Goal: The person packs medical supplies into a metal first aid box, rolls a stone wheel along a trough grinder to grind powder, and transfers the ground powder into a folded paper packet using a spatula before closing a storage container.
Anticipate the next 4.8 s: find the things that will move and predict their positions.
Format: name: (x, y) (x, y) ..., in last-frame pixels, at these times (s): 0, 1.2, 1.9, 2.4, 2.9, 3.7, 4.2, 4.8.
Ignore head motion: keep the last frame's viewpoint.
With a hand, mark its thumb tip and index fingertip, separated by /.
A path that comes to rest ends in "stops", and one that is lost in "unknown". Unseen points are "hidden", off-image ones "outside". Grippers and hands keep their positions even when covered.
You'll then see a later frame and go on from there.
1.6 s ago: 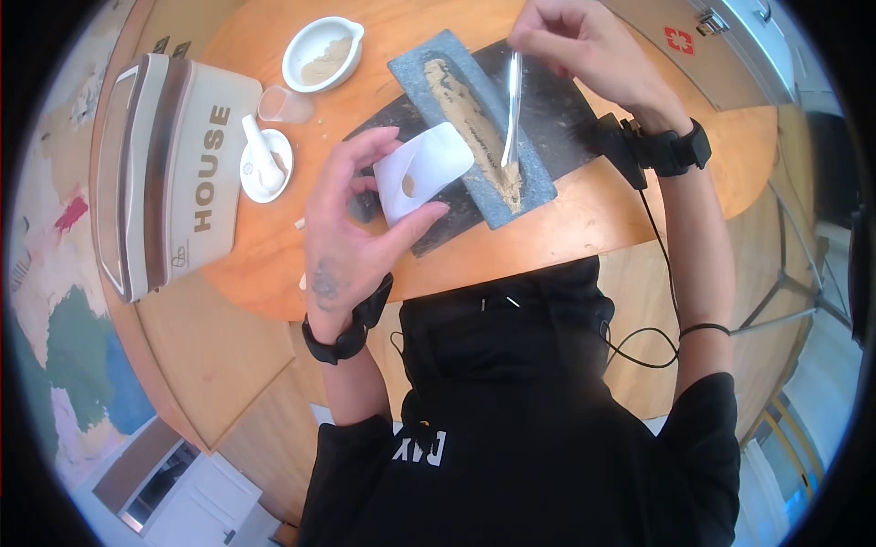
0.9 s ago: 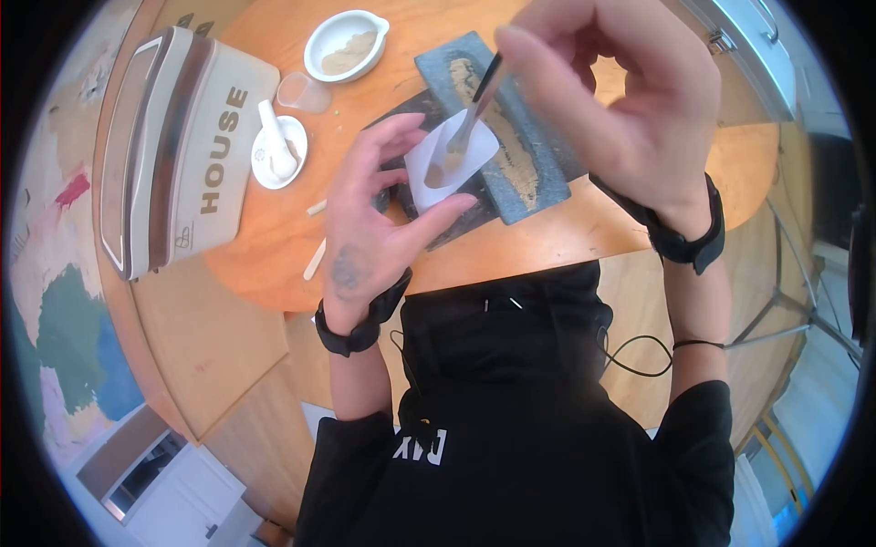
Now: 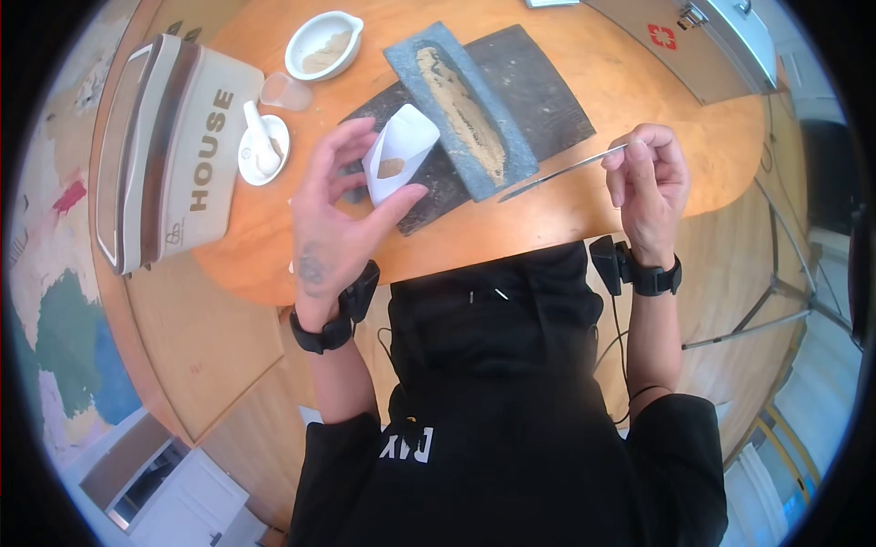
metal spatula: (568, 170) (557, 148) (533, 189) (478, 137) (487, 154) (479, 121) (511, 142) (511, 153)
right hand: (634, 144)/(626, 138) (626, 141)/(625, 135) (582, 226)/(584, 206) (522, 180)/(507, 172) (538, 188)/(520, 177) (513, 164)/(502, 149) (554, 167)/(546, 151) (560, 188)/(540, 171)

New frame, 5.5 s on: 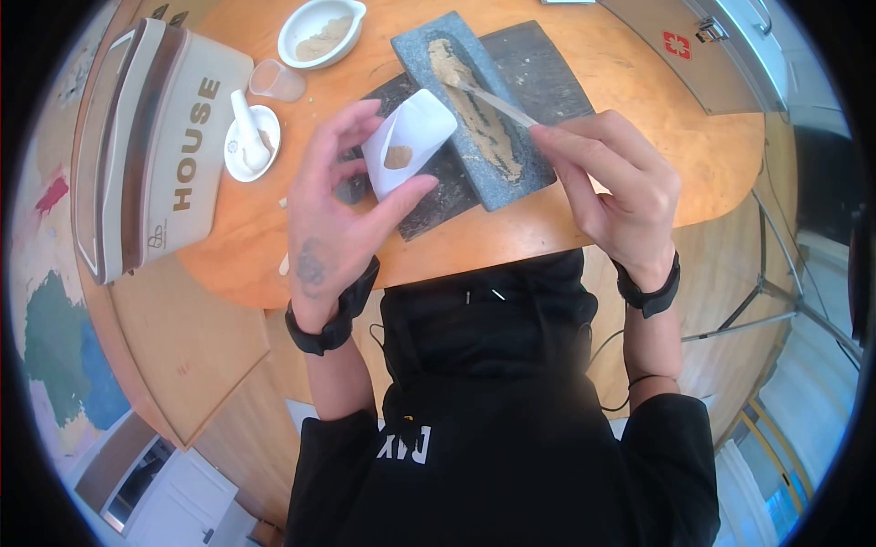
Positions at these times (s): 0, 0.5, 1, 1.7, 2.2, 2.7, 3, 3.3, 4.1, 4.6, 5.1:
white paper packet: (408, 142) (407, 138) (425, 157) (404, 172) (357, 161) (406, 228) (400, 289) (418, 333) (392, 288) (318, 275) (215, 211)
metal spatula: (504, 108) (512, 158) (476, 164) (594, 152) (510, 136) (489, 146) stops
left hand: (430, 181)/(377, 105) (432, 176)/(364, 90) (453, 211)/(382, 99) (442, 203)/(384, 102) (409, 201)/(344, 144) (451, 326)/(389, 254) (390, 372)/(379, 327) (392, 401)/(382, 378) (374, 305)/(362, 304) (280, 276)/(272, 282) (197, 222)/(201, 234)
right hand: (557, 152)/(544, 136) (595, 196)/(587, 178) (568, 185)/(550, 173) (677, 175)/(679, 159) (544, 181)/(553, 162) (438, 309)/(458, 280) (433, 349)/(442, 325) (456, 381)/(440, 361) (400, 306)/(377, 294) (342, 268)/(356, 262) (380, 281)/(393, 275)

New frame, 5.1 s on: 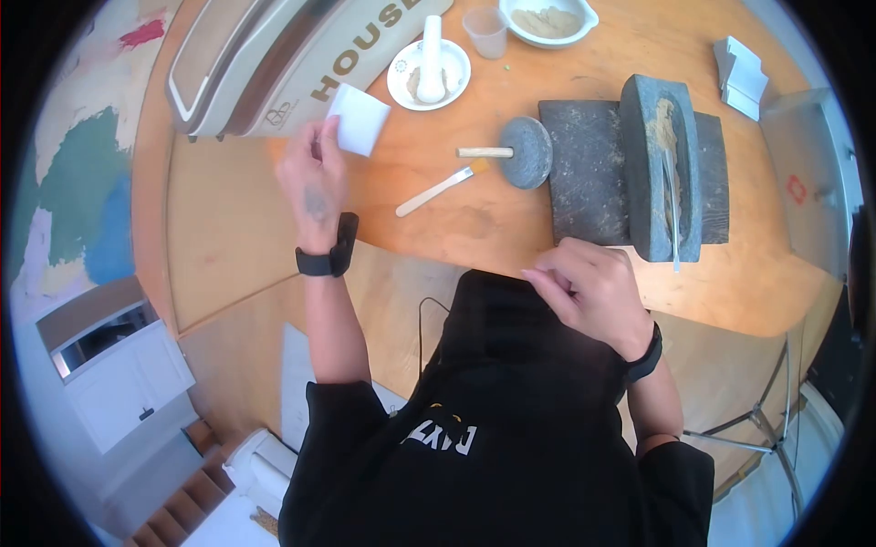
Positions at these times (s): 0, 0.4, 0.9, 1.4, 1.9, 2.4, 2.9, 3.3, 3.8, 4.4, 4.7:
metal spatula: (672, 212) (672, 212) (672, 212) (672, 212) (686, 217) (754, 237) (684, 224) (700, 179) (684, 147) (664, 99) (673, 107)
left hand: (338, 121)/(332, 135) (322, 113)/(320, 116) (324, 133)/(301, 144) (401, 195)/(385, 208) (399, 194)/(387, 208) (401, 198)/(391, 213) (401, 197)/(391, 215) (398, 197)/(390, 216) (399, 198)/(392, 217) (396, 196)/(387, 212) (396, 197)/(386, 212)
right hand: (531, 274)/(547, 275) (569, 303)/(583, 305) (623, 345)/(633, 345) (680, 265)/(690, 274) (693, 260)/(701, 269) (764, 261)/(759, 262) (737, 257)/(739, 261) (739, 226)/(743, 232) (738, 185)/(739, 186) (725, 128)/(725, 131) (731, 136)/(732, 140)

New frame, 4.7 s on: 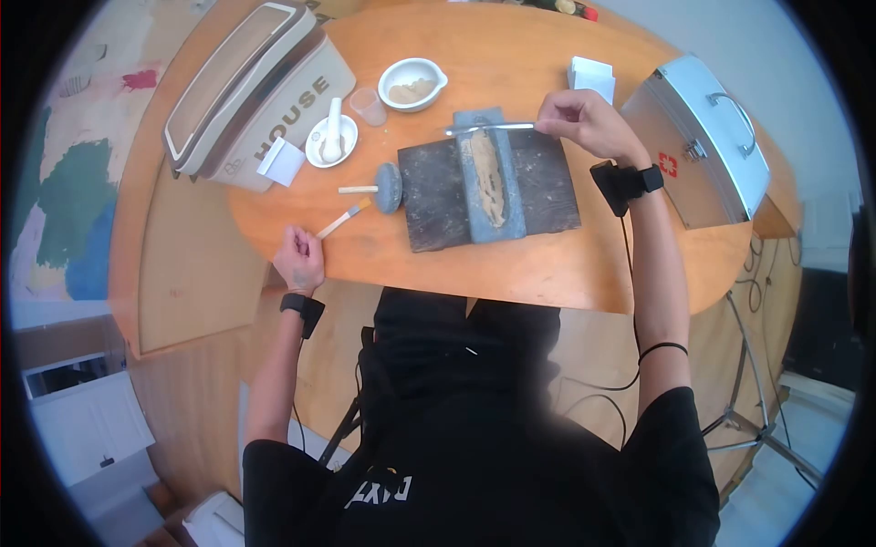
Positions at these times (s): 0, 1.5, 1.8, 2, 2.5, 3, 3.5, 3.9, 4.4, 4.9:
metal spatula: (493, 127) (492, 203) stops
metal first aid box: (695, 145) (695, 145) (695, 145) (695, 145) (703, 143) (708, 143) (703, 145) (706, 146) (708, 146) (719, 151)
right hand: (542, 130)/(547, 133) (512, 296)/(530, 317) (567, 325)/(577, 341) (649, 264)/(658, 272) (697, 136)/(662, 147) (698, 141)/(664, 164) (692, 142)/(661, 168) (693, 146)/(663, 172) (679, 146)/(661, 156) (694, 145)/(667, 165)

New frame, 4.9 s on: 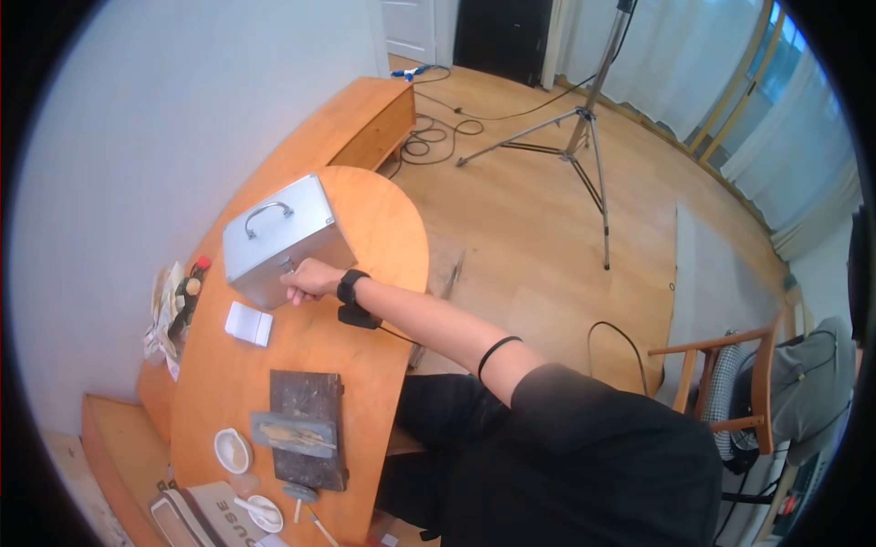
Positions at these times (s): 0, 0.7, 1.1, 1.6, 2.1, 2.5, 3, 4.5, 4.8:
metal first aid box: (285, 243) (279, 251) (281, 251) (275, 257) (274, 260) (271, 266) (271, 265) (276, 245) (273, 246)
right hand: (277, 274)/(293, 298) (282, 263)/(286, 285) (285, 279)/(292, 292) (302, 243)/(316, 232) (291, 277)/(268, 222) (290, 280)/(262, 227) (279, 223)/(286, 201) (351, 137)/(351, 147) (332, 149)/(338, 157)

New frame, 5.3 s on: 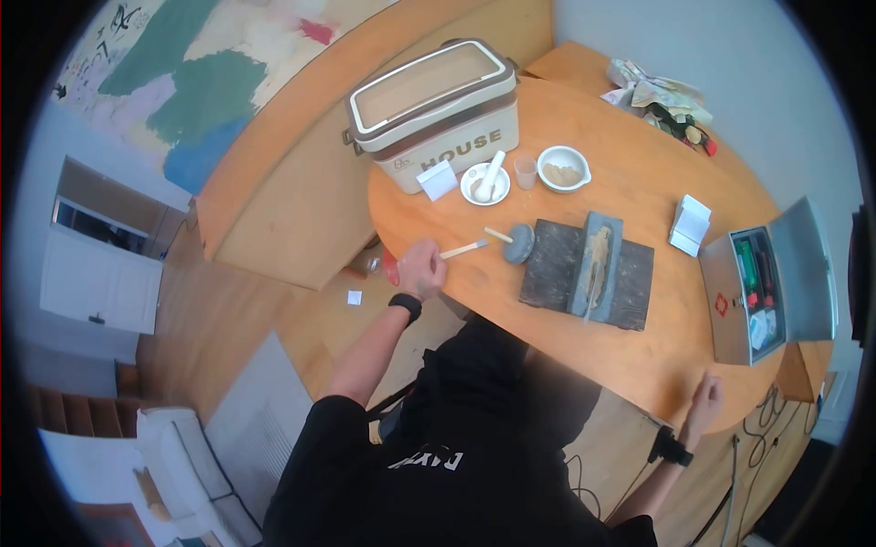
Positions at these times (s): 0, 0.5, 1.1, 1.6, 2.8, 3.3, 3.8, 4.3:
brown and white storage container lid: (428, 92) (428, 92) (426, 90) (427, 86) (468, 102) (557, 197) (510, 188) (511, 206)
left hand: (439, 257)/(434, 258) (416, 233)/(415, 239) (350, 134)/(353, 143) (346, 116)/(360, 122) (350, 138)/(371, 125) (418, 190)/(436, 176) (380, 193)/(402, 187) (380, 202)/(401, 199)
right hand: (711, 372)/(703, 392) (678, 355)/(674, 376) (680, 355)/(676, 376) (680, 355)/(676, 374) (703, 337)/(694, 355) (678, 254)/(673, 241) (609, 193)/(620, 208) (613, 189)/(619, 200)

